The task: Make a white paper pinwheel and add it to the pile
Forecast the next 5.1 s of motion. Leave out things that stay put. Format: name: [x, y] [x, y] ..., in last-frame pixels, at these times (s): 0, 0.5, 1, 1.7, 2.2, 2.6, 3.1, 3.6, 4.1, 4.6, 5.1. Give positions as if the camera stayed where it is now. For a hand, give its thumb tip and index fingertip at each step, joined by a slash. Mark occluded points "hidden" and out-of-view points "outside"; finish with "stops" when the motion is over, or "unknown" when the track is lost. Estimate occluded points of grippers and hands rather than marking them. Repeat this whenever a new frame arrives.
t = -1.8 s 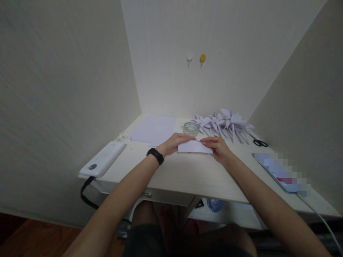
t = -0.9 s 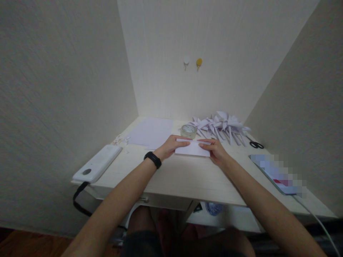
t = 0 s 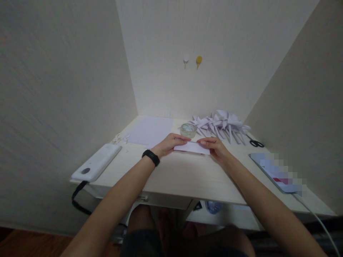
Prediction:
right hand: [201, 144]/[198, 143] [196, 147]/[195, 144] [195, 149]/[195, 146] [198, 145]/[197, 145] [198, 145]/[198, 143] [198, 146]/[196, 143] [199, 146]/[197, 141] [200, 146]/[198, 142] [200, 146]/[198, 141] [201, 145]/[199, 142] [198, 147]/[197, 141]

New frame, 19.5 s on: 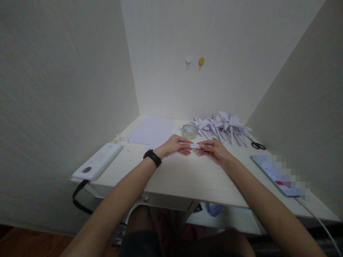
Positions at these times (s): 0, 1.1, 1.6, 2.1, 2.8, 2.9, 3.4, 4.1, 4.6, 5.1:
white paper strip for the pinwheel stick: [194, 146] [194, 144] [192, 146] [193, 145] [192, 146] [192, 145] [190, 147] [180, 132] stops
yellow utility knife: hidden hidden [229, 157] [229, 157] [229, 157] [229, 157] [229, 157] [229, 157] [224, 151] [210, 148]
left hand: [193, 148]/[193, 144] [188, 145]/[190, 142] [188, 148]/[190, 149] [192, 146]/[192, 149] [190, 148]/[192, 149] [190, 148]/[191, 150] [190, 150]/[192, 150] [184, 134]/[180, 132] [183, 133]/[180, 134] [182, 134]/[180, 136]
right hand: [200, 146]/[197, 145] [197, 147]/[199, 146] [197, 148]/[194, 147] [197, 144]/[196, 143] [197, 145]/[195, 144] [198, 145]/[195, 145] [196, 148]/[193, 148] [215, 142]/[218, 147] [220, 153]/[226, 156] [210, 153]/[213, 150]

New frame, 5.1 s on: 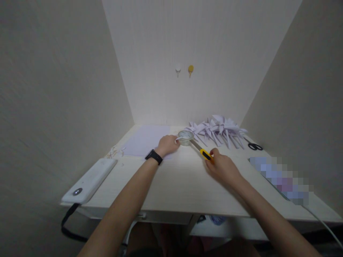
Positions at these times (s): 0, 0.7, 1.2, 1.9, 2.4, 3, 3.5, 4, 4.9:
yellow utility knife: [207, 156] [197, 156] [196, 154] [196, 156] [211, 158] [224, 159] [227, 163] stops
left hand: [178, 142]/[176, 143] [180, 141]/[178, 143] [180, 141]/[178, 142] [179, 141]/[177, 142] [177, 139]/[175, 141] [177, 139]/[175, 141] [177, 141]/[175, 142] [176, 143]/[175, 144] [190, 149]/[189, 148]
right hand: [208, 160]/[210, 156] [200, 160]/[201, 158] [199, 159]/[199, 157] [199, 159]/[199, 158] [212, 161]/[213, 160] [223, 160]/[228, 161] [181, 147]/[181, 138] [187, 145]/[185, 134] [189, 145]/[189, 147]

